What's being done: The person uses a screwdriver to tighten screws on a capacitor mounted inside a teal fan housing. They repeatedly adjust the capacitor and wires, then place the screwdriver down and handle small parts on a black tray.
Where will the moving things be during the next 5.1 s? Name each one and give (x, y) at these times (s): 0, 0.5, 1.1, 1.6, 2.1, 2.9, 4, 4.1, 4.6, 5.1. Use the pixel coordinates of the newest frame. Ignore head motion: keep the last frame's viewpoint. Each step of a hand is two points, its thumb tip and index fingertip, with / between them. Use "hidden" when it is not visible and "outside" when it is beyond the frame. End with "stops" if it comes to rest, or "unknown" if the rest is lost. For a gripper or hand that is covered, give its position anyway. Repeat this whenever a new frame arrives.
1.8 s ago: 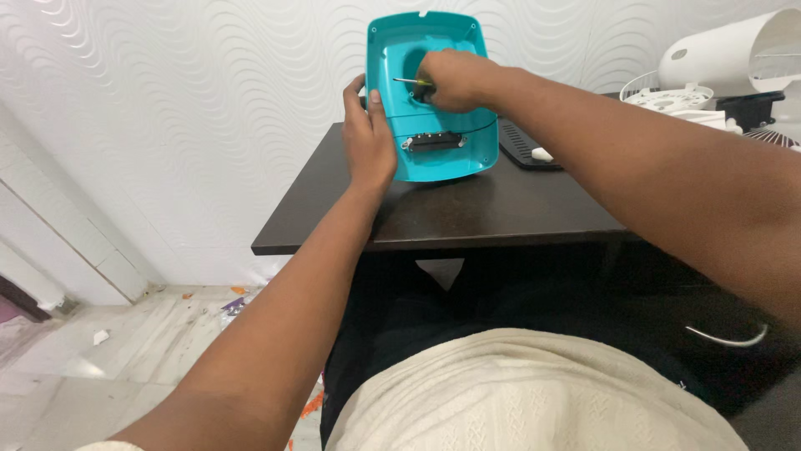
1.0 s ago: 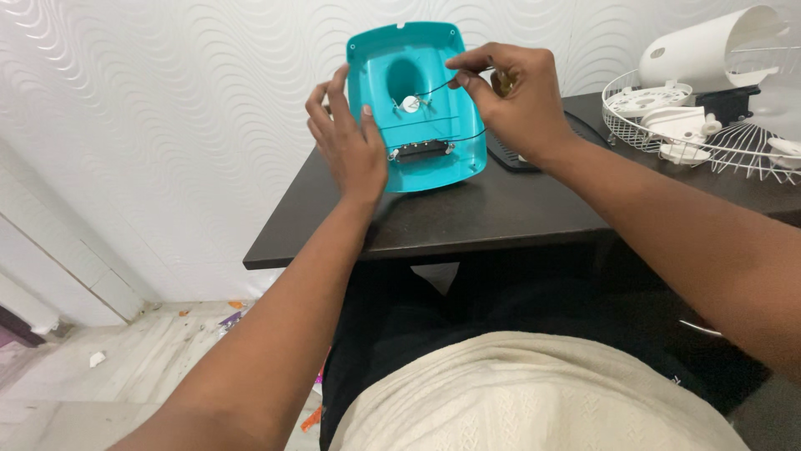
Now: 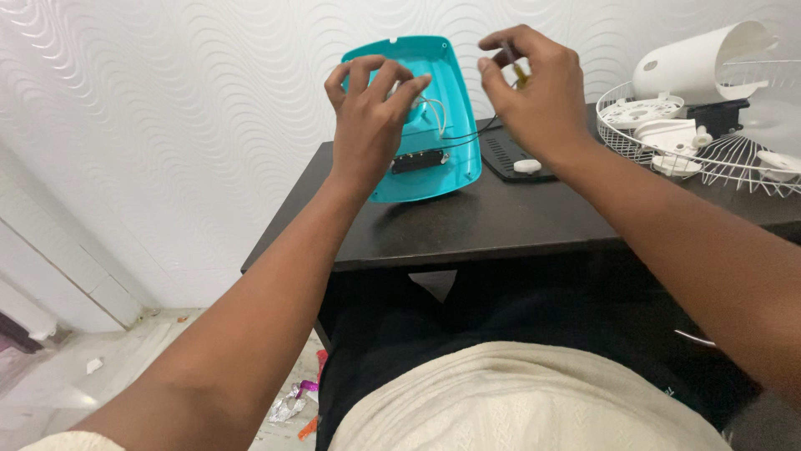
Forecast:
yellow-handled screwdriver: (518, 74) (447, 79) (445, 101) (448, 113) (434, 138) (440, 134) (434, 133) stops
white cylindrical capacitor with wires: (408, 98) (408, 109) (407, 104) (406, 105) (410, 127) (417, 128) (410, 124) stops
left hand: (415, 99)/(425, 80) (423, 112)/(402, 43) (396, 135)/(345, 78) (396, 130)/(386, 116) (391, 133)/(388, 127) (389, 133)/(385, 118) (394, 137)/(387, 116) (397, 138)/(387, 122) (393, 129)/(386, 122) (392, 129)/(385, 120)
right hand: (487, 65)/(488, 48) (410, 112)/(416, 83) (413, 117)/(413, 97) (410, 122)/(422, 107) (401, 152)/(407, 107) (402, 149)/(425, 117) (399, 146)/(413, 110) (398, 145)/(412, 107) (398, 146)/(411, 105) (396, 144)/(408, 99)

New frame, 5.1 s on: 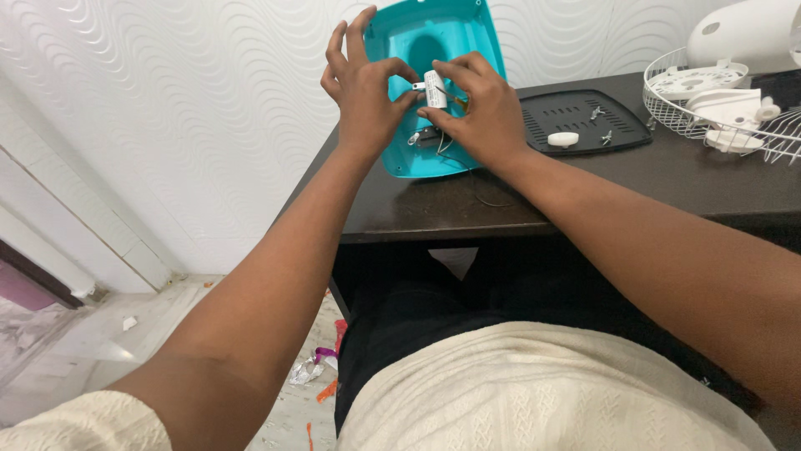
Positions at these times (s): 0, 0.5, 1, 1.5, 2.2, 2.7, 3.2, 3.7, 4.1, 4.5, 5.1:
yellow-handled screwdriver: (459, 101) (460, 102) (575, 50) (628, 97) (627, 101) (632, 82) (519, 46) (454, 46) (434, 50) (428, 78) (419, 80)
small silver screw: hidden hidden hidden hidden hidden (596, 109) (469, 79) (420, 85) stops
right hand: (422, 116)/(436, 65) (422, 116)/(437, 65) (538, 52)/(542, 47) (645, 106)/(633, 98) (628, 129)/(614, 123) (602, 110)/(608, 99) (472, 77)/(482, 70) (428, 82)/(429, 69) (427, 82)/(422, 72) (432, 94)/(436, 85) (423, 92)/(425, 81)

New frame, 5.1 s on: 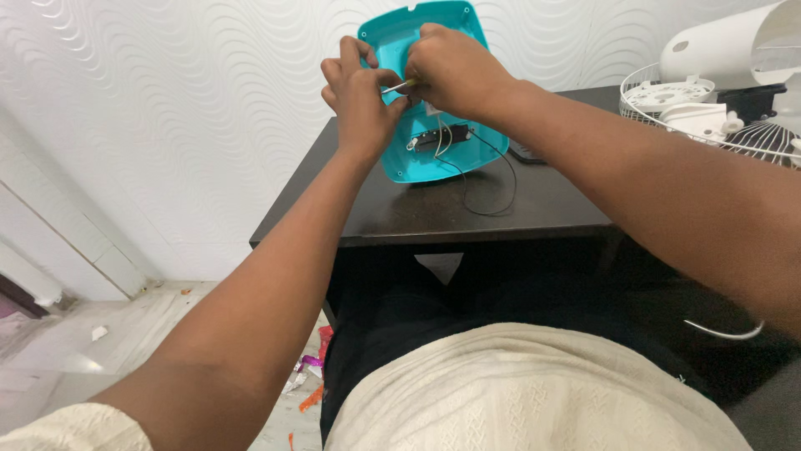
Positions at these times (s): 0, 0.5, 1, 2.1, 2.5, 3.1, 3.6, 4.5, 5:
yellow-handled screwdriver: (409, 84) (427, 75) (448, 69) (469, 117) (473, 108) (478, 103) (474, 106) (466, 107) (465, 108)
white cylindrical capacitor with wires: (432, 106) (429, 110) (430, 111) (436, 97) (441, 89) (448, 87) (443, 95) stops
left hand: (407, 108)/(403, 92) (414, 100)/(411, 88) (423, 99)/(416, 93) (421, 100)/(416, 100) (419, 98)/(414, 88) (413, 95)/(410, 82) (428, 96)/(413, 93) stops
right hand: (413, 96)/(415, 85) (421, 96)/(419, 87) (421, 96)/(424, 85) (433, 114)/(445, 70) (438, 106)/(440, 70) (440, 98)/(446, 65) (432, 115)/(441, 74) (427, 119)/(443, 82) (426, 119)/(442, 84)

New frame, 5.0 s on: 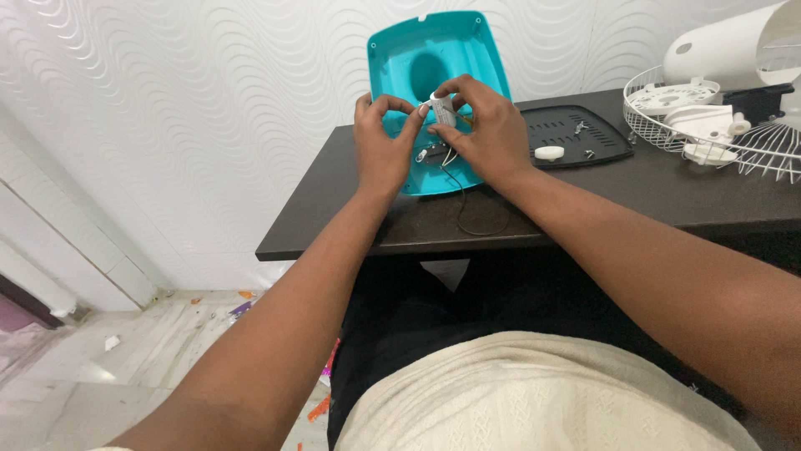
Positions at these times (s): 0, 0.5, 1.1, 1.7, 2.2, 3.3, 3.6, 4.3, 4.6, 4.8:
yellow-handled screwdriver: (467, 119) (465, 117) (463, 117) (460, 117) (476, 109) (467, 187) (468, 178) (472, 178) (475, 177) (493, 157)
white cylindrical capacitor with wires: (443, 111) (440, 111) (439, 107) (437, 107) (450, 99) (460, 120) stops
left hand: (427, 109)/(410, 117) (425, 111)/(411, 89) (418, 107)/(413, 104) (417, 112)/(413, 104) (412, 115)/(409, 96) (406, 116)/(404, 97) stops
right hand: (429, 130)/(444, 96) (428, 130)/(439, 92) (430, 126)/(434, 82) (425, 124)/(429, 82) (435, 121)/(448, 76) (449, 202)/(451, 187) (447, 200)/(458, 181) (455, 199)/(461, 186) (460, 198)/(459, 189) (463, 166)/(455, 155)

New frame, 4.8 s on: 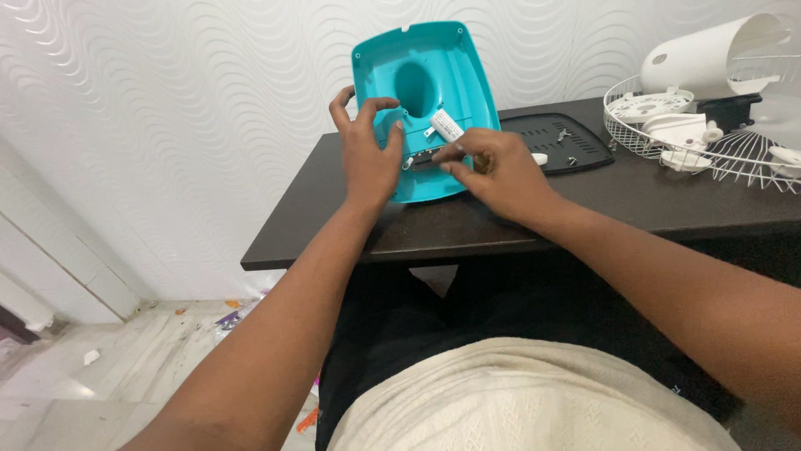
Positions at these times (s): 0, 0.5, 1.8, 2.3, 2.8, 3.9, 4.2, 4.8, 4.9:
yellow-handled screwdriver: (479, 163) (479, 101) (451, 97) (457, 81) (443, 77) (441, 100) (449, 98) (448, 108) (450, 108)
white cylindrical capacitor with wires: (447, 127) (444, 128) (427, 109) (426, 114) (422, 127) (419, 108) (421, 106) stops
left hand: (396, 127)/(394, 107) (395, 127)/(394, 108) (409, 121)/(405, 113) (409, 117)/(404, 112) (411, 116)/(407, 106) (402, 107)/(396, 107) (401, 104)/(396, 102) (407, 109)/(401, 110) (405, 109)/(401, 111)
right hand: (451, 172)/(443, 161) (446, 130)/(467, 121) (410, 127)/(451, 121) (429, 85)/(431, 81) (414, 103)/(416, 100) (411, 129)/(408, 99) (415, 122)/(407, 101) (409, 125)/(410, 95) (411, 126)/(411, 94)

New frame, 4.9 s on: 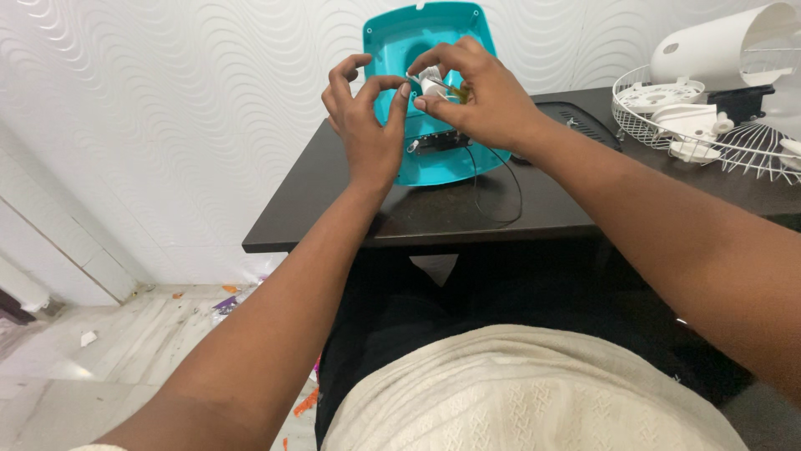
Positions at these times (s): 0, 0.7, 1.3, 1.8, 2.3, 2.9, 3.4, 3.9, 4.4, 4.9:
yellow-handled screwdriver: (458, 91) (468, 119) (464, 117) (463, 116) (460, 116) (462, 120) (472, 110) (472, 114) stops
white cylindrical capacitor with wires: (432, 84) (445, 98) (442, 97) (441, 94) (437, 99) (437, 102) (442, 97) stops
small silver screw: (409, 78) (420, 91) (419, 95) hidden hidden hidden (419, 87) (422, 88) (426, 89) hidden
left hand: (411, 93)/(407, 95) (416, 105)/(417, 90) (420, 102)/(419, 92) (423, 106)/(419, 95) (418, 103)/(415, 100) (418, 104)/(412, 95) (422, 106)/(402, 93) (414, 112)/(413, 89) (415, 112)/(416, 85) (418, 106)/(418, 90)
right hand: (417, 110)/(418, 77) (429, 128)/(431, 94) (431, 127)/(428, 97) (434, 126)/(423, 96) (435, 130)/(426, 99) (438, 132)/(423, 104) (436, 131)/(436, 88) (432, 126)/(429, 93) (431, 121)/(428, 90) (435, 128)/(432, 96)

